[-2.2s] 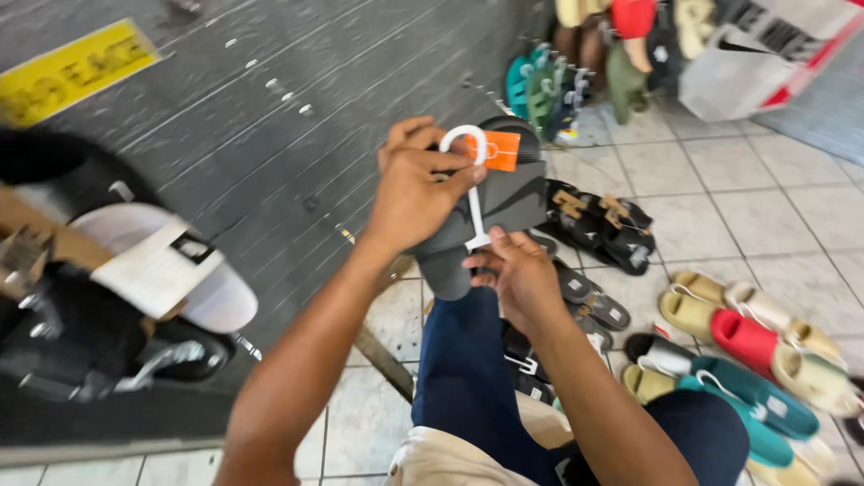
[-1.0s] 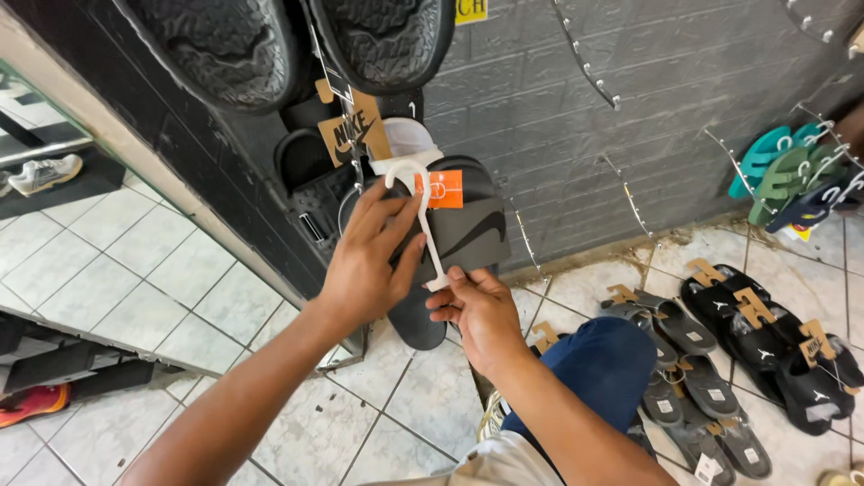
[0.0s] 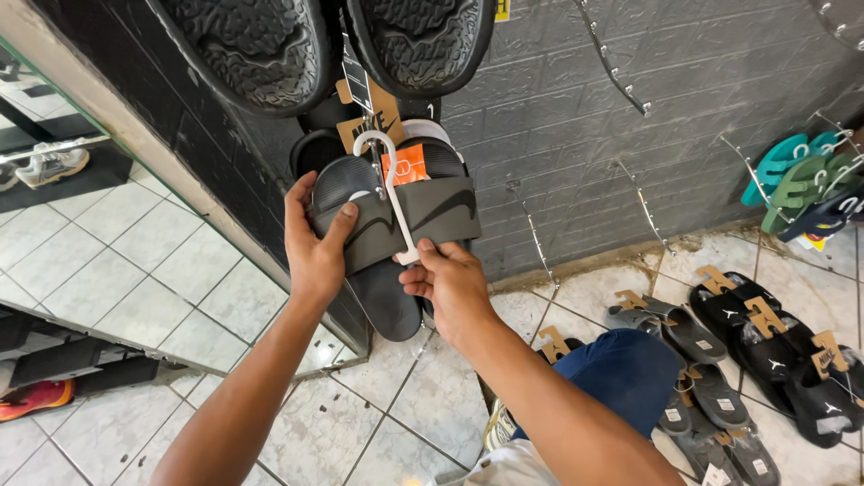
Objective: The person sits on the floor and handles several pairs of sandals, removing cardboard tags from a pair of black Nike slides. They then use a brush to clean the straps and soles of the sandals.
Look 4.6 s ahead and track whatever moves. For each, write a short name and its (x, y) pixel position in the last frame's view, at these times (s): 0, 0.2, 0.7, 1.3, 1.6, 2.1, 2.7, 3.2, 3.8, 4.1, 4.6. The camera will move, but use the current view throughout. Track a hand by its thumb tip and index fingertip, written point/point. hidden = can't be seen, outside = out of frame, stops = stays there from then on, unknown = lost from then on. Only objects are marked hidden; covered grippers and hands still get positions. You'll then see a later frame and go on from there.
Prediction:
grey Nike slides on white hanger: (398, 223) (393, 223) (391, 237) (392, 234) (402, 233) (403, 233) (406, 238) (415, 229) hidden hidden hidden
left hand: (353, 205)/(312, 173) (352, 205)/(306, 170) (354, 224)/(310, 183) (383, 224)/(368, 201) (402, 223)/(391, 222) (404, 225)/(389, 225) (395, 234)/(375, 234) (580, 387)/(574, 360) outside outside outside
right hand: (424, 246)/(420, 257) (418, 246)/(414, 257) (409, 266)/(403, 277) (408, 264)/(403, 267) (412, 265)/(407, 268) (416, 266)/(413, 273) (436, 289)/(434, 280) (633, 485)/(620, 457) outside outside outside

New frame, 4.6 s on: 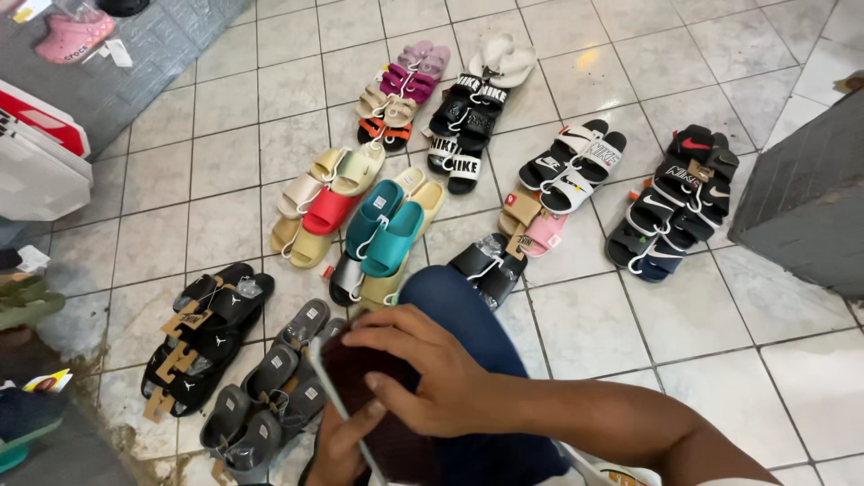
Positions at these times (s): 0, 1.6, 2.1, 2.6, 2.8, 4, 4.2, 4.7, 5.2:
black and red Nike slide on cardboard hanger: (693, 144) (693, 144) (693, 144) (693, 144) (693, 144) (726, 131) (729, 126) (682, 102) (646, 123)
right hand: (373, 379)/(351, 345) (459, 286)/(449, 275) (461, 279)/(451, 271) (594, 259)/(589, 255) (692, 208)/(696, 205) (767, 123)/(760, 126) (778, 107)/(775, 108) (716, 64)/(708, 62) (732, 75)/(716, 88)

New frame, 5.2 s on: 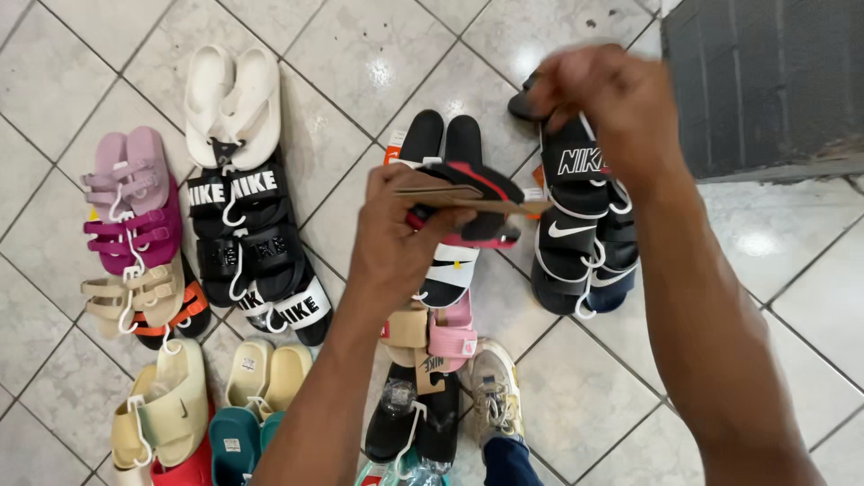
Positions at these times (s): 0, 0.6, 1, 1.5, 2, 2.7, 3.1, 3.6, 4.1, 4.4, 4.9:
black and red Nike slide on cardboard hanger: (463, 200) (439, 151) (399, 196) outside outside outside outside outside hidden hidden hidden
dark grey slide with green swoosh: (529, 101) (564, 88) (545, 144) outside outside outside outside outside outside outside outside
left hand: (468, 220)/(466, 199) (431, 153)/(429, 140) (376, 205)/(371, 205) outside outside outside unknown
right hand: (564, 68)/(544, 83) (530, 125)/(567, 61) (555, 181)/(556, 123) outside/(429, 474) outside outside outside outside outside outside outside

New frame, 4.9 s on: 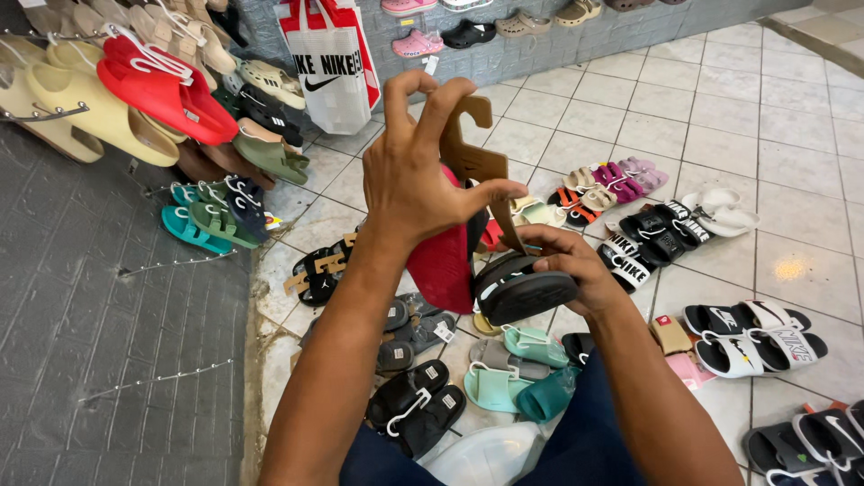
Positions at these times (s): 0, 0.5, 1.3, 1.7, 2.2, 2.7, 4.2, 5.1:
black and red Nike slide on cardboard hanger: (448, 250) (442, 243) (432, 268) (439, 296) (444, 291) (451, 289) (415, 273) (394, 238)
dark grey slide with green swoosh: (524, 289) (535, 289) (544, 271) (541, 279) (544, 266) (552, 262) (511, 340) (451, 298)
left hand: (531, 199)/(468, 97) (503, 150)/(434, 85) (497, 204)/(414, 151) (485, 199)/(402, 160) (496, 166)/(417, 142) (512, 232)/(429, 201) (440, 364)/(388, 342) (429, 231)/(378, 218)
right hand: (541, 276)/(510, 244) (552, 281)/(531, 251) (576, 266)/(563, 243) (570, 251)/(543, 248) (567, 243)/(548, 241) (584, 250)/(569, 237) (539, 372)/(545, 343) (501, 334)/(484, 294)

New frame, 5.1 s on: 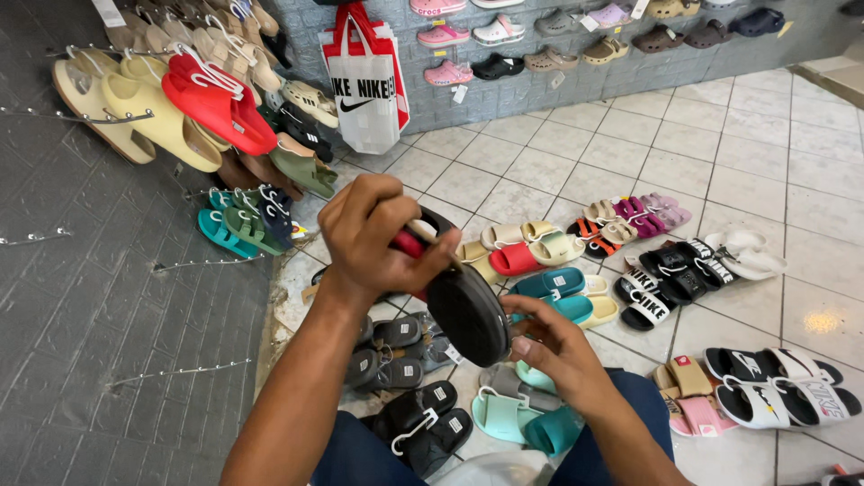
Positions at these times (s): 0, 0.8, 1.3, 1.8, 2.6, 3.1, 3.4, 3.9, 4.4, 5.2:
black and red Nike slide on cardboard hanger: (425, 243) (415, 261) (436, 266) (439, 261) (420, 293) (442, 273) (440, 253) (397, 284) (465, 363) (491, 296)
dark grey slide with green swoosh: (468, 313) (480, 335) (480, 335) (480, 335) (478, 350) (483, 349) (500, 290) (600, 328) (606, 419) (579, 422)
left hand: (458, 239)/(412, 224) (420, 221)/(392, 213) (454, 175)/(384, 104) (460, 203)/(447, 206) (417, 279)/(400, 277) (447, 244)/(431, 244) (457, 196)/(438, 195) (448, 165)/(397, 167) (446, 293)/(422, 264) (399, 204)/(419, 200)
right hand: (518, 349)/(502, 309) (512, 313)/(483, 312) (486, 257)/(478, 263) (506, 267)/(485, 270) (473, 373)/(487, 381) (485, 348)/(492, 352) (513, 287)/(521, 283) (663, 285)/(647, 269) (531, 339)/(466, 311) (521, 308)/(528, 335)

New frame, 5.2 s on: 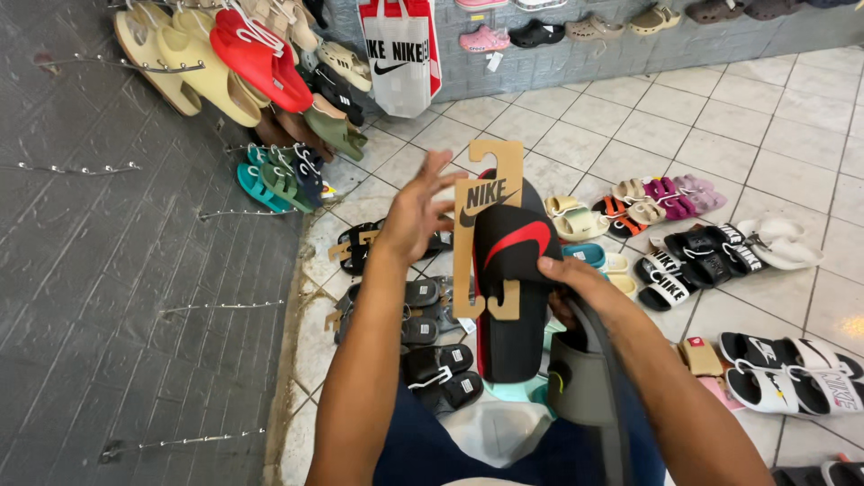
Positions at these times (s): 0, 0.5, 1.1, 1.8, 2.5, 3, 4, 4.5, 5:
black and red Nike slide on cardboard hanger: (513, 257) (519, 249) (548, 225) (554, 235) (521, 241) (527, 229) (490, 211) (504, 213) (488, 206)
dark grey slide with green swoosh: (589, 378) (582, 377) (584, 361) (624, 359) (562, 395) (560, 382) (531, 428) (476, 387) (490, 365)
left hand: (432, 157)/(451, 159) (464, 222)/(471, 220) (469, 211)/(480, 208) (499, 190)/(508, 223) (469, 189)/(478, 217) (468, 178)/(489, 186) (434, 174)/(454, 181) (443, 173)/(460, 173) (422, 176)/(435, 184)
right hand: (542, 270)/(547, 296) (547, 259)/(550, 287) (549, 293)/(538, 258) (568, 302)/(554, 274) (517, 313)/(531, 334) (532, 295)/(532, 310) (582, 475)/(531, 440) (532, 443)/(489, 392) (542, 406)/(511, 357)

